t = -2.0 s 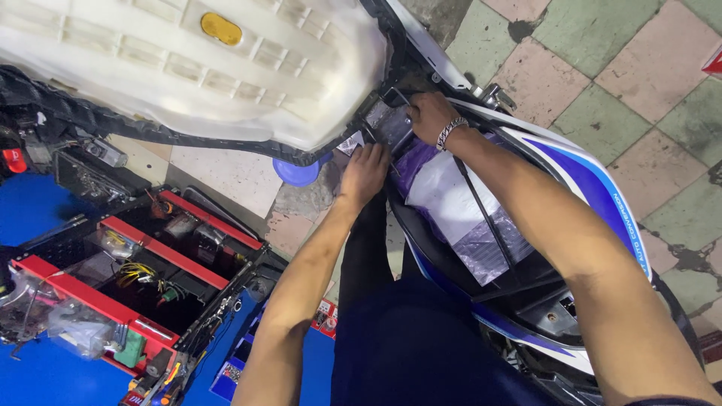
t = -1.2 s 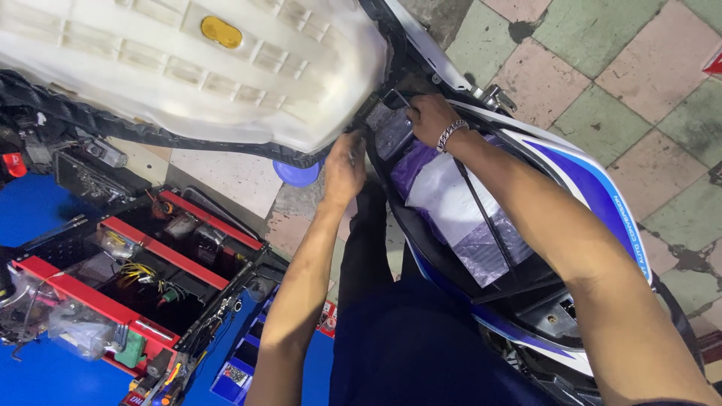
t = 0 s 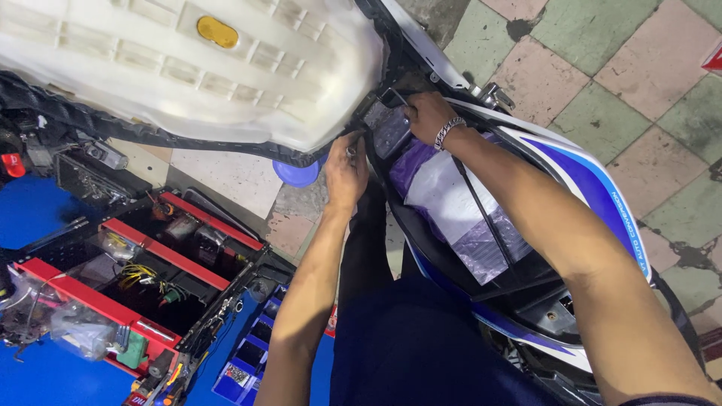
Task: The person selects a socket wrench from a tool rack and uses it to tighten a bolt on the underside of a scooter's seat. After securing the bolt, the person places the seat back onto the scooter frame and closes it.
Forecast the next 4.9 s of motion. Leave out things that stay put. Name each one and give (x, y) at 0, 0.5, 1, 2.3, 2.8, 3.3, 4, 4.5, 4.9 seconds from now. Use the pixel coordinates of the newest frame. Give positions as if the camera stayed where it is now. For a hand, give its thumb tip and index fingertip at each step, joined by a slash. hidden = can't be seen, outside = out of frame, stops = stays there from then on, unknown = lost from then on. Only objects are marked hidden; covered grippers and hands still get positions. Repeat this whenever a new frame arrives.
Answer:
silver combination spanner: (352, 147) (366, 134) (349, 152) (362, 145) (368, 141) (362, 146) (351, 153) (353, 144) (369, 134)
left hand: (361, 138)/(361, 133) (377, 156)/(380, 147) (355, 148)/(358, 139) (370, 145)/(369, 137) (380, 172)/(381, 154) (369, 148)/(371, 135) (360, 148)/(362, 141) (364, 137)/(365, 133) (386, 159)/(387, 147)

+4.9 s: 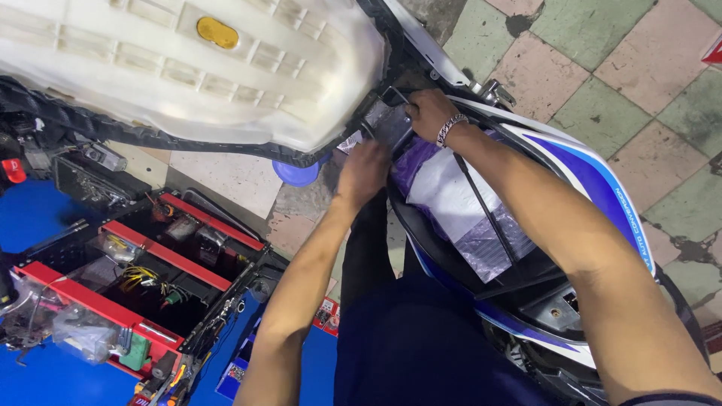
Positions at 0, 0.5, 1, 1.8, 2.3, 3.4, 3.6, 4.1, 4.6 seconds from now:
silver combination spanner: (368, 134) (352, 151) (353, 146) (369, 144) (357, 149) (353, 150) (363, 146) (370, 139) (355, 146)
left hand: (385, 159)/(386, 146) (361, 145)/(363, 139) (362, 135)/(363, 130) (381, 162)/(380, 161) (366, 142)/(369, 140) (363, 144)/(364, 139) (370, 144)/(370, 140) (387, 166)/(388, 153) (366, 140)/(368, 138)

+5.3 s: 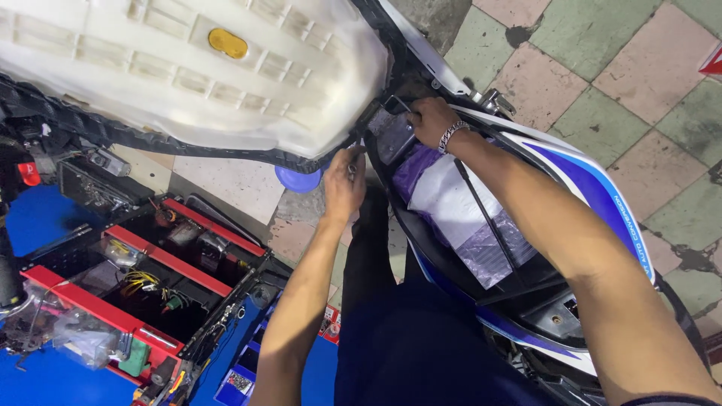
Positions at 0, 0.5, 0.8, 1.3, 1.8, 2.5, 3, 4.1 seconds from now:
black T-handle socket wrench: (489, 220) (489, 220) (489, 220) (489, 220) (489, 220) (489, 220) (499, 233) (489, 243)
small L-shaped hex key: (402, 103) (404, 103) (404, 102) (402, 104) (403, 105) (459, 118) (460, 179) hidden
silver combination spanner: (352, 161) (370, 142) (374, 152) (360, 155) (370, 151) (235, 221) hidden (233, 181)
scooter seat with white underside: (197, 68) (197, 68) (197, 68) (197, 68) (197, 68) (197, 68) (204, 11) outside
left hand: (363, 156)/(365, 150) (390, 167)/(388, 161) (391, 179)/(392, 169) (370, 148)/(370, 150) (376, 160)/(374, 150) (248, 211)/(246, 207) (258, 202)/(198, 166) (260, 183)/(245, 169)
right hand: (409, 113)/(415, 120) (411, 112)/(414, 118) (411, 113)/(414, 118) (408, 113)/(414, 120) (408, 117)/(414, 123) (454, 130)/(455, 134) (472, 208)/(483, 202) (486, 229)/(487, 227)

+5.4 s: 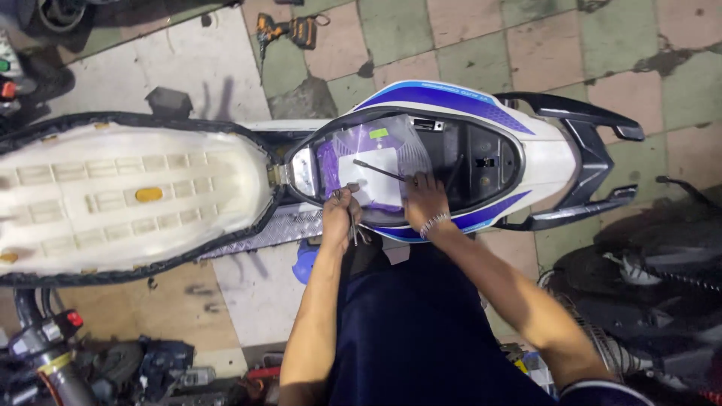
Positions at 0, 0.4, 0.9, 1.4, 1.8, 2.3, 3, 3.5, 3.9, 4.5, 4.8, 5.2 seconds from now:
black T-handle socket wrench: (408, 180) (404, 193) (419, 199) (457, 183) (472, 184) (475, 185) (469, 168) (456, 170) (444, 171) (454, 163) (464, 168) (462, 170)
silver combination spanner: (355, 230) (350, 233) (350, 227) (394, 230) (404, 222) (417, 213) (401, 186) (397, 178) (373, 172) (412, 191) (424, 194) (424, 181)
left hand: (348, 192)/(359, 190) (369, 234)/(366, 230) (379, 225)/(382, 223) (417, 202)/(416, 213) (422, 207)/(425, 220) (446, 218)/(431, 213) (415, 189)/(415, 169) (440, 183)/(388, 189) (402, 172)/(387, 158) (422, 188)/(427, 162) (454, 176)/(444, 177) (441, 201)/(423, 170)
right hand: (404, 197)/(406, 186) (396, 207)/(395, 213) (439, 175)/(436, 176) (460, 157)/(460, 166) (466, 159)/(462, 166) (472, 159)/(467, 163) (467, 152)/(467, 154) (450, 152)/(445, 146) (448, 151)/(443, 146) (455, 147)/(450, 143) (455, 147)/(451, 146) (459, 149)/(455, 151)

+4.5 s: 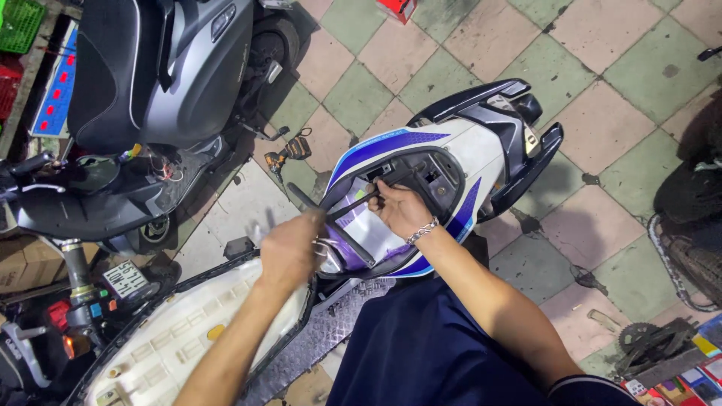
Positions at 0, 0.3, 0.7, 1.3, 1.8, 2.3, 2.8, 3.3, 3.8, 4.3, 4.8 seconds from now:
black T-handle socket wrench: (354, 204) (356, 206) (360, 207) (382, 235) (385, 239) (382, 235) (385, 234) (382, 237) (388, 233) (378, 233) (385, 236)
silver combination spanner: (322, 245) (313, 246) (323, 234) (323, 272) (331, 278) (334, 284) (337, 291) hidden hidden hidden (354, 269)
left hand: (329, 239)/(320, 219) (324, 223)/(329, 225) (341, 241)/(324, 226) (351, 264)/(342, 271) (347, 261)/(350, 284) (340, 281)/(364, 257) (341, 263)/(345, 245) (353, 268)/(369, 260) (346, 273)/(367, 249) (347, 250)/(334, 262) (370, 276)/(362, 256)
right hand: (378, 183)/(373, 182) (377, 183)/(374, 184) (380, 183)/(379, 186) (406, 204)/(404, 211) (408, 205)/(405, 216) (404, 209)/(401, 214) (405, 209)/(402, 213) (407, 207)/(402, 211) (406, 210)/(403, 213) (407, 208)/(403, 210) (411, 208)/(407, 208)

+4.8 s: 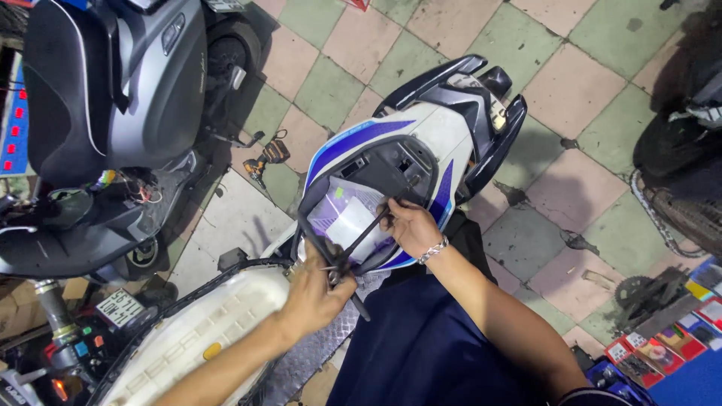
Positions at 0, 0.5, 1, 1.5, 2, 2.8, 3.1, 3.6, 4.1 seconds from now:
black T-handle socket wrench: (364, 235) (294, 301) outside outside outside outside outside stops
silver combination spanner: (334, 274) (263, 329) outside outside outside outside outside outside outside
left hand: (351, 279)/(341, 259) (283, 318)/(290, 311) outside outside outside outside outside outside outside
right hand: (389, 201)/(385, 202) (347, 234)/(347, 241) (393, 392)/(398, 392) outside outside outside outside outside outside

